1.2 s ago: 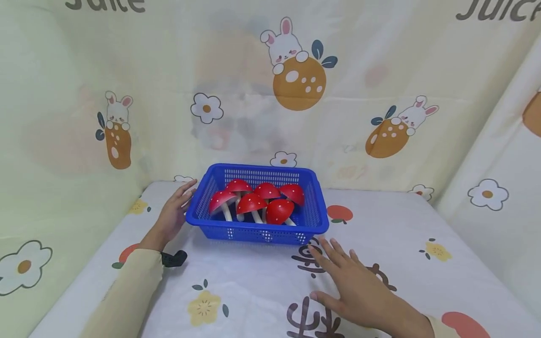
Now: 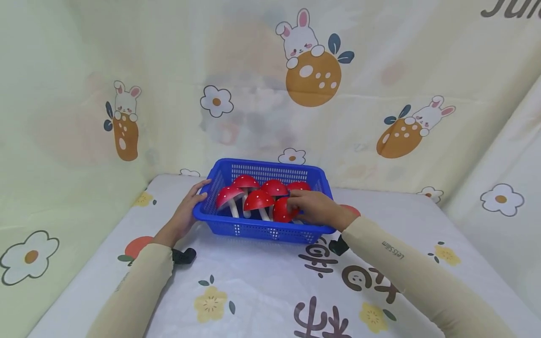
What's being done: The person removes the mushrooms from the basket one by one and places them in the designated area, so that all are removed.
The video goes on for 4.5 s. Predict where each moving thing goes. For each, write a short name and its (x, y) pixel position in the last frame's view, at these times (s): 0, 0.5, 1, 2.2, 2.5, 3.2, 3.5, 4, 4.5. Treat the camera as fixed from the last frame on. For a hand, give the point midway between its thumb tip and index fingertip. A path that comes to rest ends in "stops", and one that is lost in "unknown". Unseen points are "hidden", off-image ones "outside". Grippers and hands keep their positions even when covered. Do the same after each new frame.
red-capped toy mushroom: (284, 211) (285, 208) (304, 185) (337, 193) (336, 193) (341, 195) stops
red-capped toy mushroom: (260, 204) (260, 204) (260, 204) (260, 204) (260, 204) (260, 204) (260, 204) (252, 206) (248, 205)
right hand: (299, 215) (300, 205) (324, 181) (346, 191) (343, 193) (292, 195) (281, 198) (274, 202) (270, 198)

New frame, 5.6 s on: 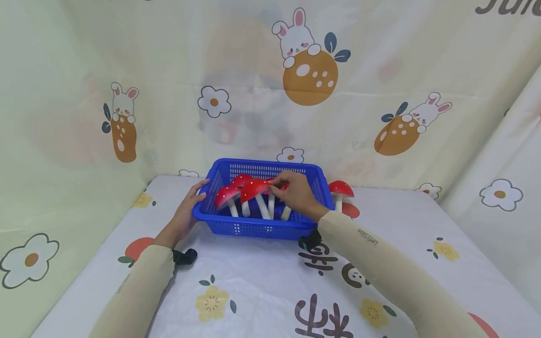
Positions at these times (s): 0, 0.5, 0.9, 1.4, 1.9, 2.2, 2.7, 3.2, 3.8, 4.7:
red-capped toy mushroom: (257, 194) (313, 163) (367, 171) (367, 190) (370, 197) stops
right hand: (279, 186) (337, 159) (388, 169) (388, 189) (391, 200) (394, 201) (335, 189) (270, 191) (242, 194) (241, 194)

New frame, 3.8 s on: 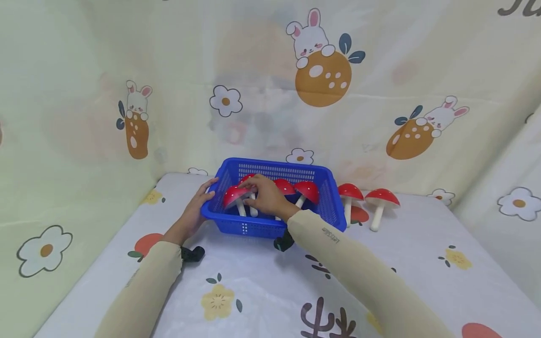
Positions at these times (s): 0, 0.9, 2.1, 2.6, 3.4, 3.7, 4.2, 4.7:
red-capped toy mushroom: (237, 198) (237, 198) (260, 180) (316, 168) (408, 182) (423, 201) (420, 212) (422, 215)
right hand: (251, 194) (250, 194) (285, 174) (339, 165) (430, 184) (444, 205) (441, 216) (413, 203)

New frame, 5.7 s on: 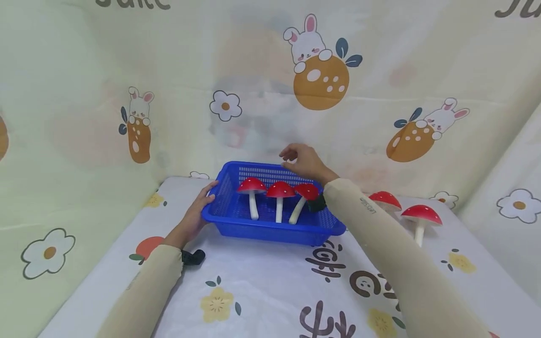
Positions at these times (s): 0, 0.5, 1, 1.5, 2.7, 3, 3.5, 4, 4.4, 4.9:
red-capped toy mushroom: (252, 191) (252, 191) (249, 189) (254, 189) (355, 191) (368, 211) (357, 233) (358, 242) stops
right hand: (289, 163) (270, 187) (268, 184) (270, 177) (379, 191) (394, 212) (382, 235) (387, 247) (364, 217) (303, 182)

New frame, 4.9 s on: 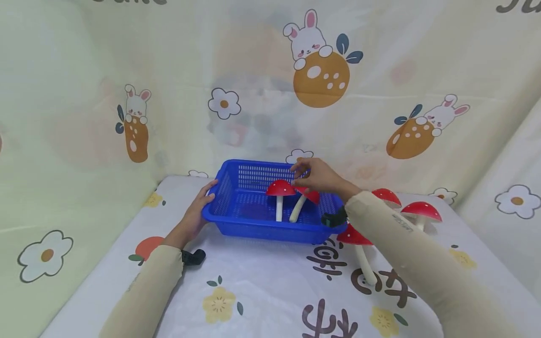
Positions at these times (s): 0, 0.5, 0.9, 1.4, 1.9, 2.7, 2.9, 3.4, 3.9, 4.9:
red-capped toy mushroom: (281, 193) (281, 193) (273, 190) (272, 189) (273, 176) (351, 180) (378, 196) (401, 231) (396, 240) (400, 247)
right hand: (303, 181) (296, 189) (288, 184) (289, 183) (294, 172) (374, 178) (401, 194) (423, 232) (420, 244) (388, 227)

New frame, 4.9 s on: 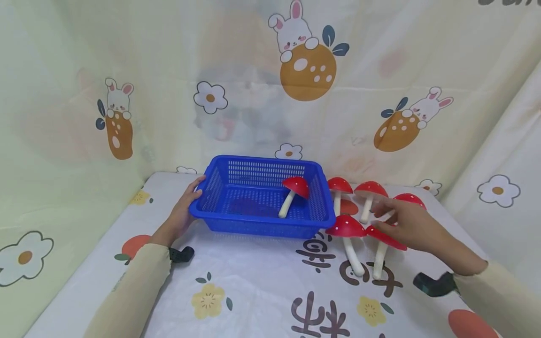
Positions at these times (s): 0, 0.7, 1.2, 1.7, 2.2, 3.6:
red-capped toy mushroom: (294, 191) (291, 192) (232, 188) (255, 188) (253, 188) hidden
right hand: (375, 219) (298, 179) (270, 175) (253, 174) (258, 181) unknown

